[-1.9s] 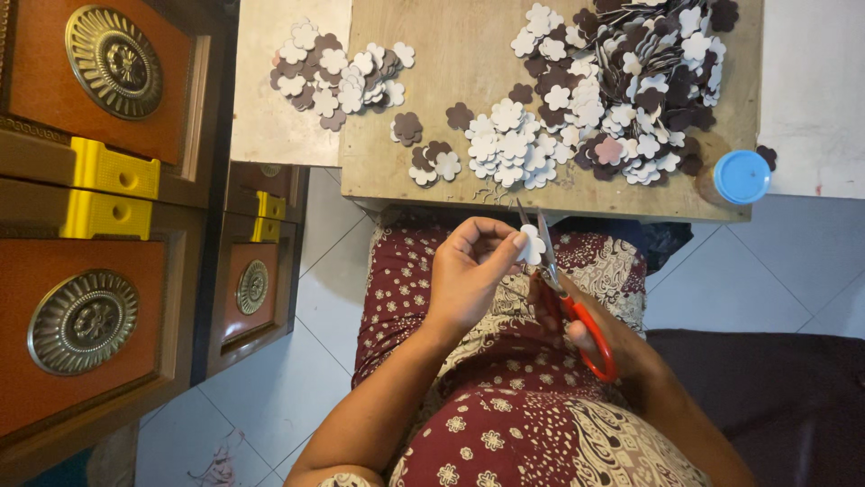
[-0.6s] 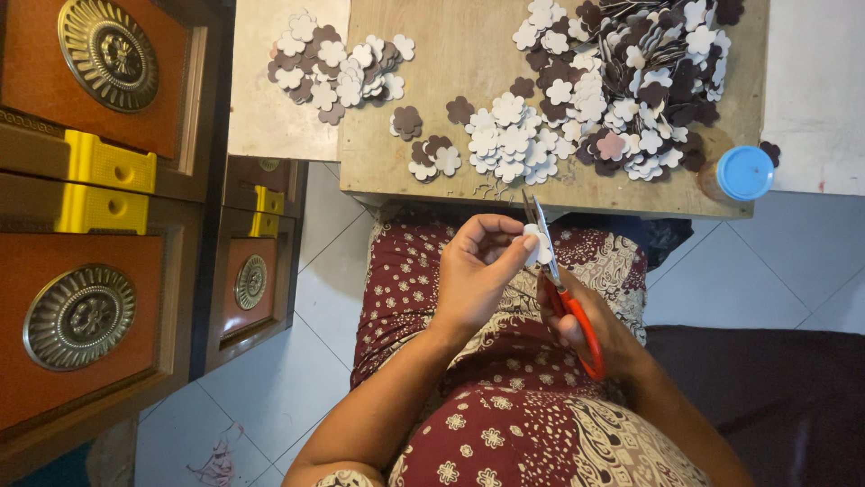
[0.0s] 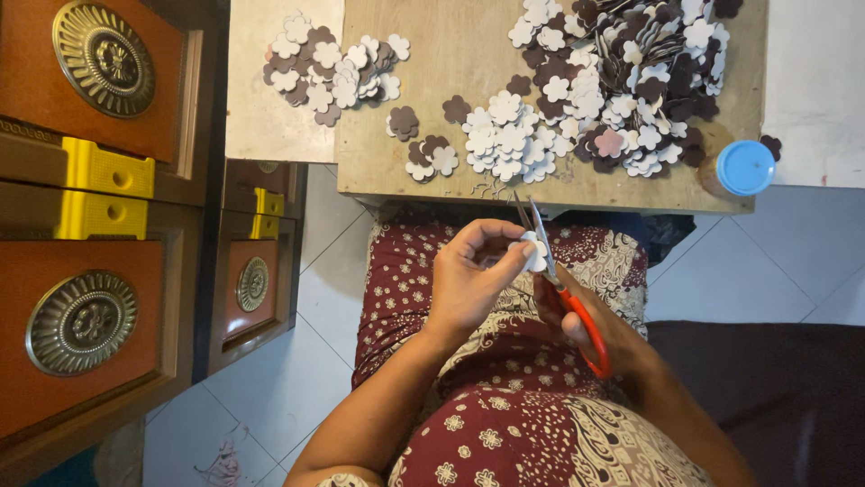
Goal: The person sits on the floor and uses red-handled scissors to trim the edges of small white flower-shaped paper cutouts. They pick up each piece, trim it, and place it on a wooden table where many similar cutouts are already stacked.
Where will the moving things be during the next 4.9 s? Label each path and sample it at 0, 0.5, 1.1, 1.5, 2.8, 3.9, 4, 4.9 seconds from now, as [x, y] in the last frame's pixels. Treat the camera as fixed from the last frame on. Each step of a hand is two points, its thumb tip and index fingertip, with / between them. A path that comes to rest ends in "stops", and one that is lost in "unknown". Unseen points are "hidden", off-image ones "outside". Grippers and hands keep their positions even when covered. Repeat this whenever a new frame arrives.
red-handled scissors: [558, 284] [553, 285] [550, 289] [547, 286] [524, 293] [547, 267] [549, 269] [552, 274]
white paper flower cutout: [534, 252] [522, 252] [505, 252] [499, 244] hidden hidden hidden hidden
white paper flower cutout: [445, 160] [445, 160] [445, 160] [445, 160] [438, 150] [506, 227] [507, 228] [514, 234]
left hand: [527, 246]/[522, 236] [514, 244]/[513, 232] [506, 241]/[495, 219] [497, 234]/[487, 216] [446, 161]/[434, 130] [505, 229]/[492, 188] [506, 232]/[495, 192] [514, 239]/[503, 205]
right hand: [574, 323]/[531, 265] [573, 322]/[532, 284] [569, 322]/[548, 317] [549, 309]/[548, 312] [522, 323]/[532, 298] [550, 296]/[524, 272] [549, 300]/[525, 270] [553, 303]/[533, 278]

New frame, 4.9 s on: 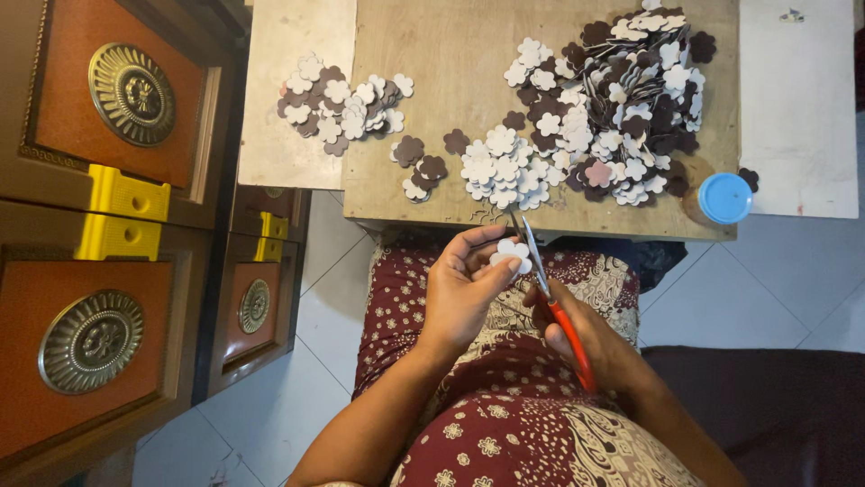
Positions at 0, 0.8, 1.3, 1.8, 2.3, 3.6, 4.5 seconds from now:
right hand: [549, 323]/[530, 300] [558, 326]/[536, 318] [551, 330]/[545, 327] [545, 323]/[534, 320] [548, 320]/[526, 299] [559, 327]/[532, 295] [560, 331]/[530, 292]

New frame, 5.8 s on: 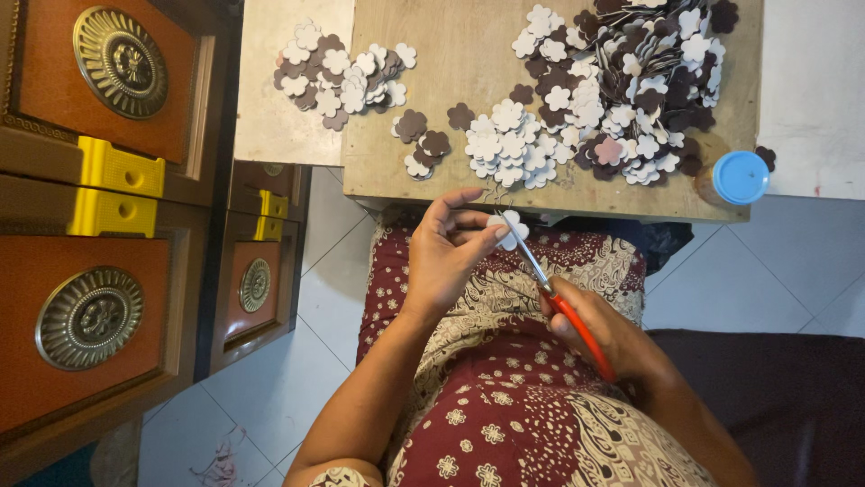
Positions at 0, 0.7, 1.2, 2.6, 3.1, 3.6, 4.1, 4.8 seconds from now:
white paper flower cutout: [508, 230] [519, 231] [522, 235] [528, 236] [538, 241] [538, 242] [545, 252] [535, 252]
left hand: [498, 229]/[480, 194] [518, 236]/[508, 214] [518, 233]/[516, 219] [520, 234]/[515, 217] [534, 246]/[529, 231] [537, 247]/[530, 232] [544, 253]/[535, 240] [535, 250]/[528, 233]
right hand: [560, 316]/[551, 322] [575, 306]/[523, 291] [579, 316]/[530, 289] [581, 314]/[529, 287] [575, 318]/[533, 286] [564, 316]/[542, 300] [567, 320]/[536, 260] [571, 320]/[533, 291]

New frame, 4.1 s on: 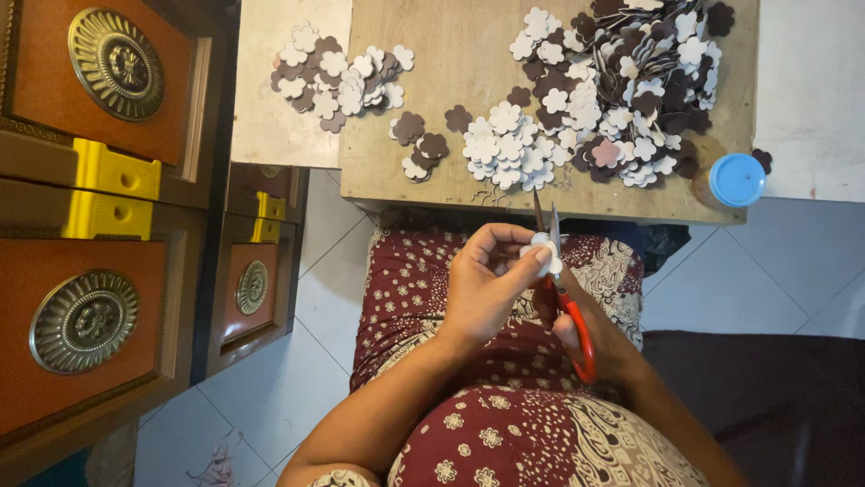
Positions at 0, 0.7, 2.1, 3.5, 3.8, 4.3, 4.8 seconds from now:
white paper flower cutout: [543, 254] [533, 254] [515, 253] [505, 235] [508, 239] [506, 234] [495, 227]
left hand: [542, 255]/[533, 242] [533, 253]/[526, 236] [523, 249]/[510, 222] [516, 241]/[501, 217] [522, 246]/[506, 219] [515, 246]/[500, 214] [500, 237]/[488, 213]
right hand: [565, 323]/[534, 262] [569, 323]/[531, 294] [567, 324]/[527, 272] [564, 319]/[537, 307] [566, 320]/[529, 277] [571, 320]/[535, 301] [570, 325]/[544, 313]

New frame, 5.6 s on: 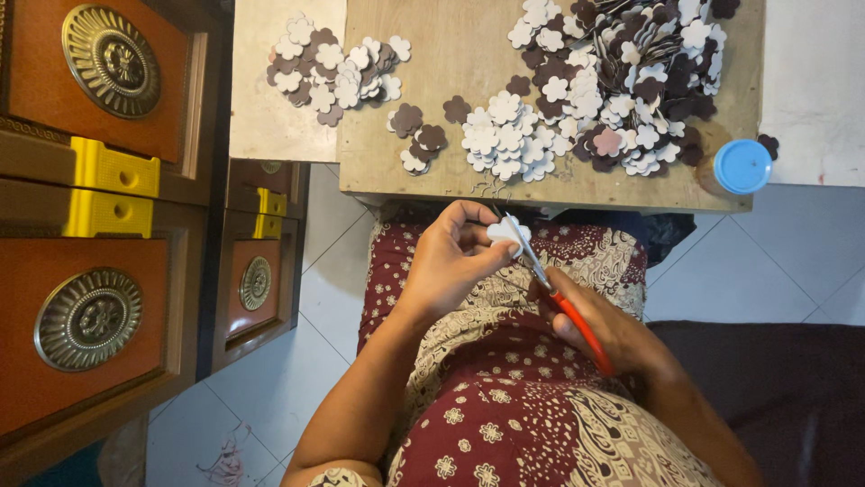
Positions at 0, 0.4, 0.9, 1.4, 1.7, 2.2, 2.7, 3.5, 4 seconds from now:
white paper flower cutout: [508, 235] [506, 237] [510, 235] [539, 239] [538, 243] [537, 242] [540, 246] [523, 248] [511, 225]
left hand: [511, 245]/[494, 222] [507, 248]/[490, 224] [505, 234]/[495, 214] [531, 238]/[522, 228] [534, 240]/[525, 235] [533, 236]/[522, 230] [535, 240]/[525, 233] [516, 237]/[507, 210] [516, 227]/[495, 194]
right hand: [556, 318]/[550, 272] [560, 320]/[556, 275] [564, 314]/[542, 306] [579, 312]/[530, 271] [573, 314]/[524, 272] [569, 315]/[538, 293] [574, 317]/[537, 262] [573, 319]/[530, 273] [561, 309]/[538, 301]

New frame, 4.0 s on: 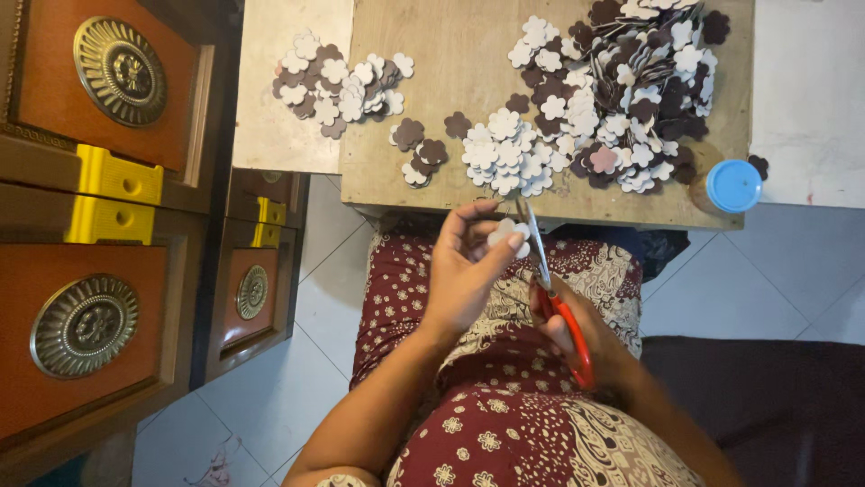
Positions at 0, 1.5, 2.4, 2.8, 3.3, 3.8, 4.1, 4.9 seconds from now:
white paper flower cutout: [510, 238] [505, 236] [507, 234] [503, 233] [504, 231] [516, 240] [534, 245] [543, 250]
left hand: [515, 240]/[495, 207] [505, 242]/[490, 212] [508, 240]/[489, 207] [500, 237]/[477, 202] [493, 229]/[468, 197] [517, 246]/[503, 216] [526, 245]/[524, 236] [538, 254]/[533, 253]
right hand: [558, 322]/[535, 314] [566, 322]/[537, 315] [562, 323]/[534, 312] [563, 326]/[540, 320] [554, 326]/[541, 327] [563, 320]/[523, 308] [573, 322]/[520, 289] [571, 328]/[525, 279]

